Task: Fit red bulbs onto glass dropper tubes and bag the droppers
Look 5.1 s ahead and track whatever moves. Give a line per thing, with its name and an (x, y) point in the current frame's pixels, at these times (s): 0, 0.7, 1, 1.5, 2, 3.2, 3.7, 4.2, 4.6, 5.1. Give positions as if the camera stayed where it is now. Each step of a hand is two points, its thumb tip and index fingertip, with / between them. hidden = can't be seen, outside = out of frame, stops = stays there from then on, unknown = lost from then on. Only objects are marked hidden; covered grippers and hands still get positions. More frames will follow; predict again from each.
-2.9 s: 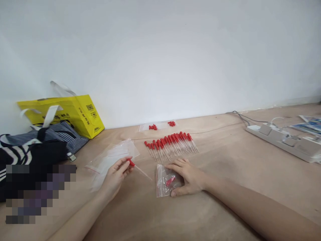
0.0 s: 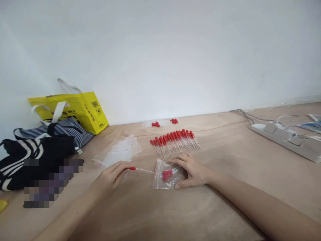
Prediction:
glass dropper with red bulb: (141, 171) (141, 169) (140, 170) (167, 167) (174, 166) hidden hidden hidden hidden hidden
glass dropper with red bulb: (155, 149) (155, 149) (155, 149) (155, 149) (155, 149) (139, 161) (145, 165) (170, 167) (174, 165) hidden
left hand: (128, 171)/(133, 170) (125, 171)/(130, 169) (124, 170)/(129, 170) (158, 171)/(158, 168) (164, 167)/(159, 166) (133, 155)/(133, 152) (139, 164)/(139, 162) (159, 171)/(159, 168) (162, 168)/(158, 167) (152, 155)/(152, 154)

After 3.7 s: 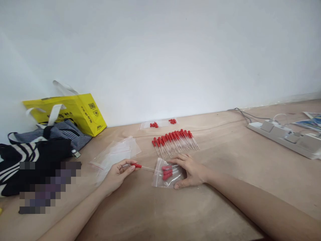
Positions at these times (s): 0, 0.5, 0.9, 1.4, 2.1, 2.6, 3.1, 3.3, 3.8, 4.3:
glass dropper with red bulb: (143, 167) (168, 169) (172, 166) hidden hidden hidden hidden hidden hidden hidden
glass dropper with red bulb: hidden hidden hidden (157, 150) (150, 149) (140, 170) (151, 179) (154, 177) (165, 176) (167, 175)
glass dropper with red bulb: hidden hidden hidden hidden (154, 147) (148, 150) stops
left hand: (138, 166)/(137, 164) (158, 173)/(158, 169) (160, 169)/(157, 169) (151, 156)/(150, 155) (148, 140)/(146, 140) (135, 164)/(133, 163) (145, 180)/(143, 178) (149, 182)/(149, 180) (154, 178)/(160, 176) (159, 176)/(161, 179)

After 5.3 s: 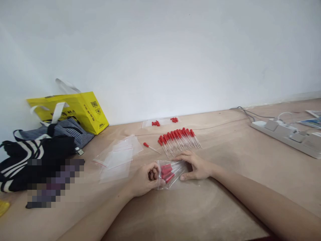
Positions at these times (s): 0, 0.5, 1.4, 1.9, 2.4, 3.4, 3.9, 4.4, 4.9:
clear zip bag: (172, 174) (169, 177) (149, 184) (150, 159) (152, 157) (151, 154) stops
left hand: (164, 180)/(159, 177) (160, 179)/(165, 168) (139, 193)/(132, 196) (148, 165)/(146, 167) (151, 166)/(153, 159) (142, 166)/(145, 168) (154, 162)/(158, 163) (145, 163)/(146, 163) (148, 164)/(152, 159)
right hand: (183, 183)/(172, 160) (177, 176)/(170, 172) (172, 169)/(169, 167) (157, 149)/(160, 149) (160, 153)/(161, 152) (163, 158)/(166, 162) (159, 160)/(163, 163) (162, 157)/(165, 161) (160, 159)/(162, 161)

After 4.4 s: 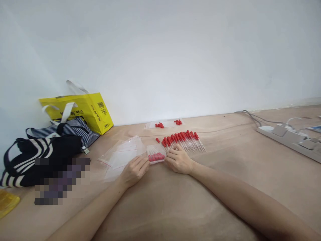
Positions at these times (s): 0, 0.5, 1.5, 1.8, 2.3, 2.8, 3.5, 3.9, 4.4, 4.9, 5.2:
clear zip bag: (156, 154) (156, 154) (154, 148) (154, 148) (154, 148) (154, 148) (154, 148) (154, 148) (154, 148) (154, 148) (152, 144)
clear zip bag: hidden hidden (122, 157) (118, 146) (173, 168) (172, 168) (174, 169) (175, 169) (177, 171) (179, 172) (179, 173)
left hand: (149, 164)/(151, 164) (153, 165)/(157, 160) (131, 154)/(127, 153) (131, 143)/(125, 144) (175, 162)/(172, 162) (168, 171)/(159, 162) (165, 166)/(160, 160) (164, 172)/(160, 167) (167, 177)/(176, 171) (163, 165)/(167, 161) (156, 154)/(160, 149)
right hand: (167, 159)/(169, 163) (165, 161)/(166, 163) (185, 168)/(182, 169) (184, 168)/(181, 166) (185, 170)/(179, 152) (181, 168)/(178, 157) (172, 186)/(168, 162) (173, 187)/(169, 163) (182, 191)/(172, 161) (176, 191)/(170, 160) (179, 199)/(168, 162)

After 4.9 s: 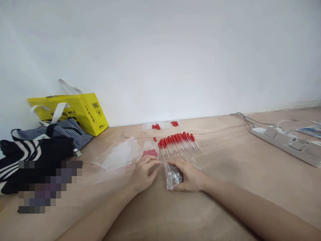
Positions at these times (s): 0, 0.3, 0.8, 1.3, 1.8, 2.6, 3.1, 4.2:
glass dropper with red bulb: (158, 144) (158, 144) (155, 138) (149, 138) (153, 168) (173, 173) (175, 172) (174, 170)
left hand: (159, 168)/(163, 163) (153, 156)/(157, 151) (154, 133)/(152, 131) (148, 134)/(147, 134) (153, 168)/(149, 167) (163, 177)/(170, 173) (166, 177)/(164, 178) unknown
right hand: (172, 194)/(166, 162) (175, 203)/(165, 164) (174, 200)/(165, 164) (174, 199)/(165, 164) (173, 196)/(166, 162) (187, 193)/(175, 156) (183, 197)/(173, 159) (183, 195)/(172, 160)

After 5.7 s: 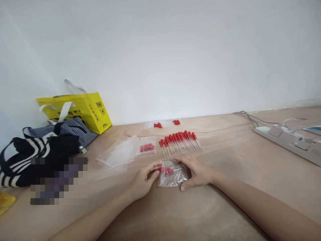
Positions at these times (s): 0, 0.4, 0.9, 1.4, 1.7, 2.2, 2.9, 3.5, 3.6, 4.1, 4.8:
clear zip bag: (174, 173) (175, 173) (171, 174) (171, 173) (171, 173) (171, 173) (171, 173) (174, 174) (174, 175) (168, 171) (167, 170)
glass dropper with red bulb: (174, 170) (176, 171) (172, 170) (172, 170) (171, 169) (172, 169) (172, 170) (170, 169) (169, 169) (167, 168) (167, 167)
glass dropper with red bulb: (168, 169) (175, 166) (171, 167) (172, 166) (171, 166) (172, 166) (172, 166) (170, 166) (169, 165) (168, 165) (167, 164)
glass dropper with red bulb: (162, 150) (162, 150) (162, 150) (162, 150) (162, 147) (146, 144) (143, 174) (174, 178) (175, 179) (167, 172) (167, 171)
left hand: (161, 173)/(163, 166) (163, 168)/(162, 168) (156, 162)/(156, 161) (160, 143)/(163, 143) (159, 145)/(161, 143) (141, 142)/(141, 143) (131, 173)/(133, 174) (163, 179)/(160, 175) (163, 180)/(160, 176) (154, 164)/(154, 165) (158, 144)/(158, 143)

